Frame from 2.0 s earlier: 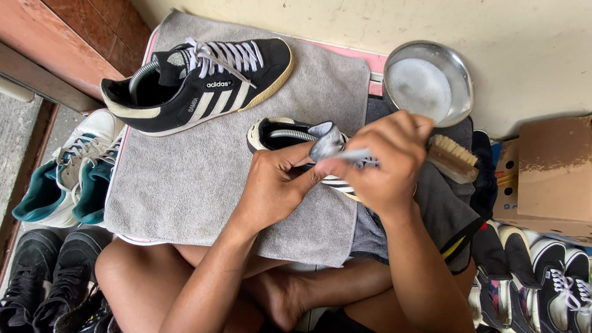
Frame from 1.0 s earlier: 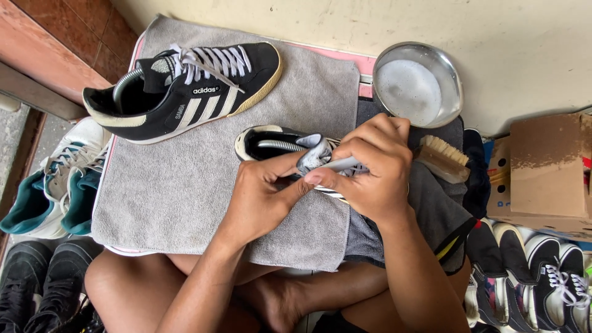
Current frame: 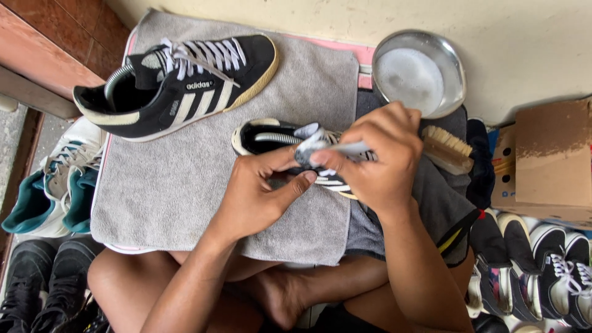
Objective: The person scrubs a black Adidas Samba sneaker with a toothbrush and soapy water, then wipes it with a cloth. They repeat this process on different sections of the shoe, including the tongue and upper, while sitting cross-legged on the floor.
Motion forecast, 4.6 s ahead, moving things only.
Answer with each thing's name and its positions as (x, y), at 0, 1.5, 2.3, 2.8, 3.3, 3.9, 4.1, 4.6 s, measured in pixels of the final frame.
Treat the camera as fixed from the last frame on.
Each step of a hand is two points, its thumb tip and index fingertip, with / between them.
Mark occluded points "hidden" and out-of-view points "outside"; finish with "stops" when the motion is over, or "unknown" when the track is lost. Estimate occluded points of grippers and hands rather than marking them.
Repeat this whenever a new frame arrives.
white toothbrush: (346, 149) (342, 176) (345, 179) (340, 173) (347, 132) (336, 155) (333, 160) (432, 81)
left hand: (317, 173)/(325, 155) (304, 149)/(317, 161) (304, 152)/(317, 160) (300, 153)/(309, 168) (291, 156)/(314, 142) (289, 163)/(310, 162) (287, 165)/(310, 160) (302, 165)/(308, 171)
right hand: (306, 164)/(340, 155) (309, 165)/(345, 171) (313, 172)/(345, 175) (296, 176)/(333, 172) (301, 137)/(333, 142) (295, 167)/(336, 151) (300, 167)/(333, 152) (421, 76)/(428, 74)

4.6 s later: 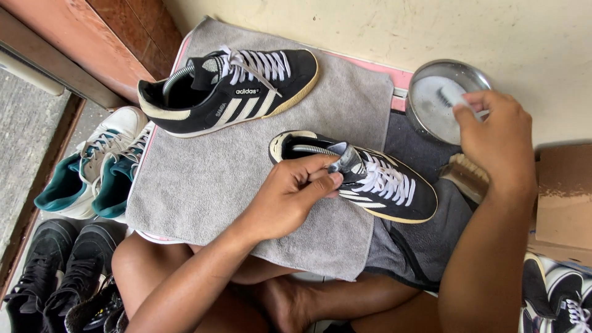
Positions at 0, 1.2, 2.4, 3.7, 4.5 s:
white toothbrush: (468, 110) (469, 109) (450, 129) (367, 178) (367, 183)
left hand: (340, 177)/(344, 184) (346, 191)/(358, 159) (341, 181)/(353, 162) (347, 182)/(355, 157) (346, 187)/(357, 174)
right hand: (458, 104)/(464, 103) (459, 105)/(459, 93) (425, 125)/(433, 112) (346, 176)/(363, 165) (345, 181)/(361, 174)

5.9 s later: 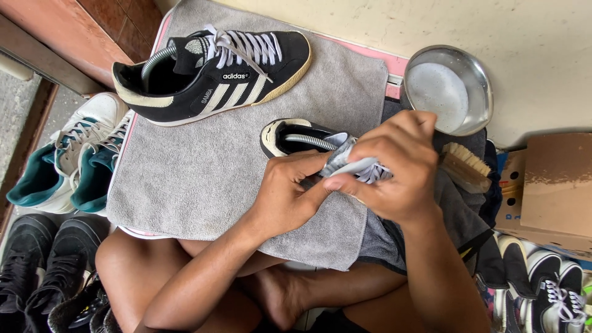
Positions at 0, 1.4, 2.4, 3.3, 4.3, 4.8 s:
white toothbrush: (358, 166) (367, 166) (397, 142) (382, 147) (364, 184) (364, 183)
left hand: (346, 173)/(354, 154) (348, 175)/(354, 162) (344, 174)/(348, 145) (332, 168)/(341, 174) (324, 147)/(326, 173) (323, 147)/(329, 175)
right hand: (331, 175)/(359, 151) (336, 171)/(366, 153) (351, 148)/(380, 141) (352, 145)/(379, 138) (332, 171)/(361, 176) (330, 176)/(364, 174)

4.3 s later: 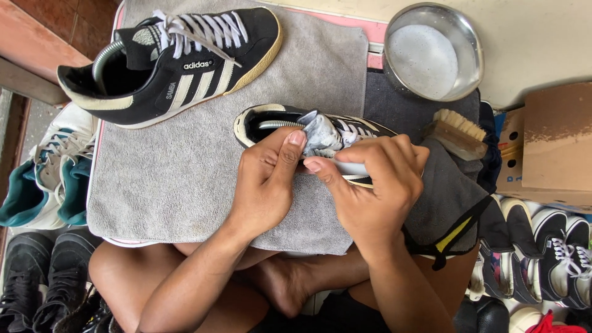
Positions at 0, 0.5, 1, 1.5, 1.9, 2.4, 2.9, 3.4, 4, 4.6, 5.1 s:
white toothbrush: (347, 167) (347, 166) (376, 165) (353, 176) (381, 178) (351, 176) (374, 177) (349, 176) (386, 176) (344, 179) (339, 182)
left hand: (299, 133)/(306, 160) (299, 133)/(310, 162) (300, 135)/(317, 155) (296, 143)/(320, 150) (299, 145)/(327, 151) (293, 144)/(318, 156) (297, 144)/(324, 160) (295, 145)/(321, 157) (298, 146)/(323, 162) (291, 144)/(310, 162) (296, 145)/(299, 174)
right hand: (312, 157)/(344, 159) (311, 163)/(347, 157) (333, 147)/(362, 158) (316, 153)/(336, 167) (342, 146)/(358, 165) (318, 150)/(334, 166) (337, 149)/(354, 167) (317, 152)/(338, 166) (345, 149)/(368, 165) (307, 165)/(334, 172) (300, 171)/(331, 171)

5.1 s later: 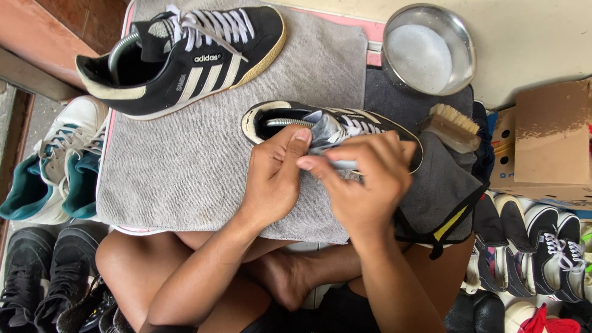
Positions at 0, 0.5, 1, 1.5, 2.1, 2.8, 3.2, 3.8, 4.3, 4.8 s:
black Adidas Samba sneaker: (333, 135) (334, 136) (331, 136) (331, 137) (333, 136) (334, 134) (330, 133) (330, 134) (338, 142) (343, 156)
white toothbrush: (342, 164) (345, 164) (368, 109) (363, 114) (374, 112) (375, 109) (356, 124) (367, 120) (439, 127) (442, 169)
left hand: (302, 129)/(304, 158) (304, 133)/(312, 156) (334, 150)/(336, 126) (333, 153)/(337, 130) (331, 150)/(332, 139) (332, 152)/(333, 124) (331, 153)/(327, 115) (329, 154)/(324, 117) (330, 157)/(330, 132) (328, 100)/(344, 103)
right hand: (306, 154)/(335, 154) (307, 158)/(337, 155) (315, 123)/(350, 117) (312, 133)/(347, 122) (321, 127)/(356, 116) (317, 127)/(347, 120) (314, 132)/(346, 122) (315, 140)/(351, 124) (428, 109)/(420, 120) (450, 134)/(420, 163)

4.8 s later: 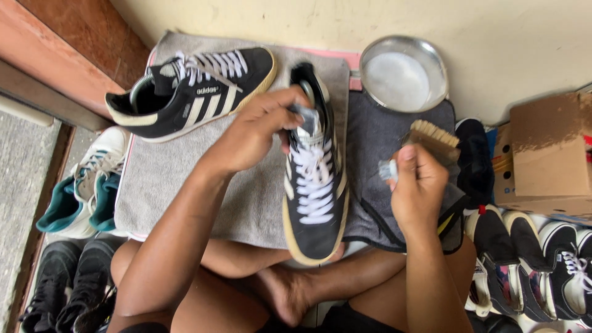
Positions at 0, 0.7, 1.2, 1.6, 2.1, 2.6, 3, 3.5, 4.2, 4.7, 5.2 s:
black Adidas Samba sneaker: (314, 165) (303, 176) (301, 176) (300, 173) (287, 166) (288, 173) (290, 174) (285, 170) (287, 177) (289, 172) (303, 156)
white toothbrush: (396, 170) (378, 149) (373, 159) stops
dark grey cloth with yellow underside: (442, 192) (442, 192) (442, 192) (422, 204) (289, 130) (231, 146) (223, 143) (272, 119) (251, 149) (338, 105) (387, 191)
left hand: (296, 118)/(312, 120) (310, 176)/(313, 118) (313, 134)/(303, 141) (287, 138)/(282, 150) (246, 131)/(286, 138) (203, 133)/(275, 148) (211, 137)/(271, 148) (263, 169)/(296, 150) (248, 173)/(282, 158) (281, 173)/(287, 170) (294, 147)/(290, 148)
right hand: (411, 142)/(392, 171) (376, 152)/(382, 135) (400, 207)/(452, 175) (422, 208)/(444, 199) (295, 188)/(322, 182) (251, 165)/(270, 126) (258, 155)/(288, 143) (319, 117)/(311, 127) (282, 153)/(284, 138) (374, 107)/(359, 116) (394, 211)/(402, 185)

